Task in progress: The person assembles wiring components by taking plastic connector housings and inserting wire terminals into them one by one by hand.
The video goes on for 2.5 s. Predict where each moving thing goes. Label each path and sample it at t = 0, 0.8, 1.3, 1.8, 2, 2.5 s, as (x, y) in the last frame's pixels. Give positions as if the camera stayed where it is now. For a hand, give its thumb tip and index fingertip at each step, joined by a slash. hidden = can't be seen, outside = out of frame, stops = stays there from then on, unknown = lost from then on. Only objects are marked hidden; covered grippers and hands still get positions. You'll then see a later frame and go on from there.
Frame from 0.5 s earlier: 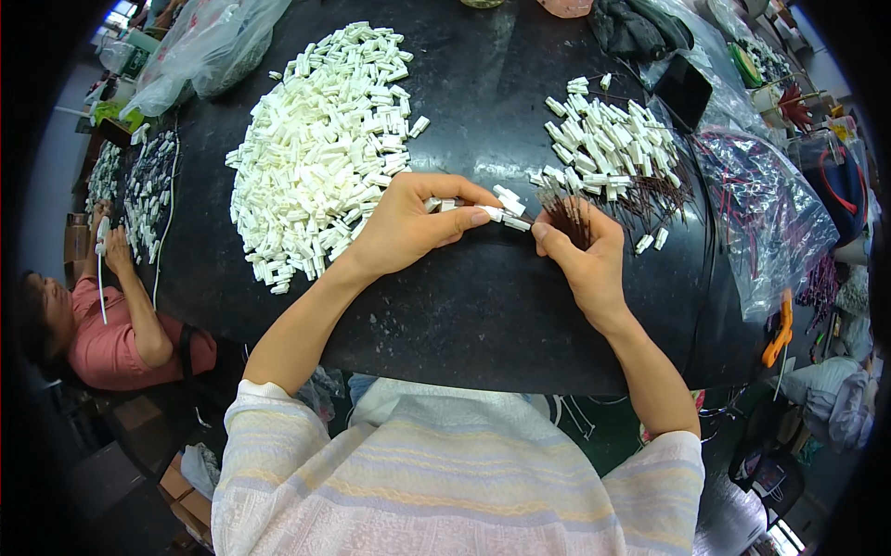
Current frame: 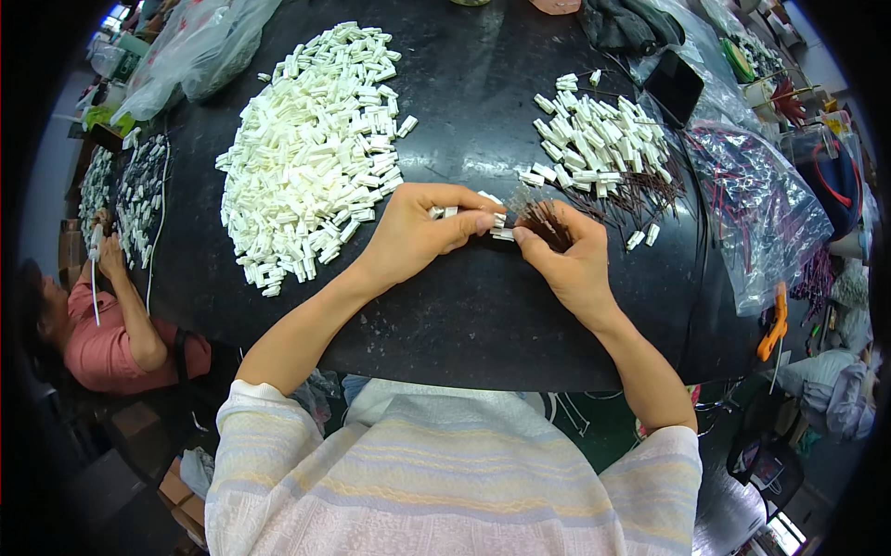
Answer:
bundle of brown wires: (544, 224) (558, 217) (550, 223) (547, 225) (563, 216) (677, 134)
white connector housing: (503, 234) (496, 210) (496, 210) hidden hidden hidden
white connector housing: (498, 220) (472, 204) (475, 215) (491, 226) (500, 216) (551, 208)
left hand: (486, 218)/(498, 208) (471, 215)/(480, 194) (475, 223)/(484, 211) (485, 232)/(496, 220) (482, 217)/(495, 207) (438, 194)/(486, 195)
right hand: (522, 231)/(526, 231) (531, 223)/(538, 222) (525, 234)/(531, 232) (521, 234)/(524, 226) (532, 220)/(536, 221) (673, 146)/(678, 150)

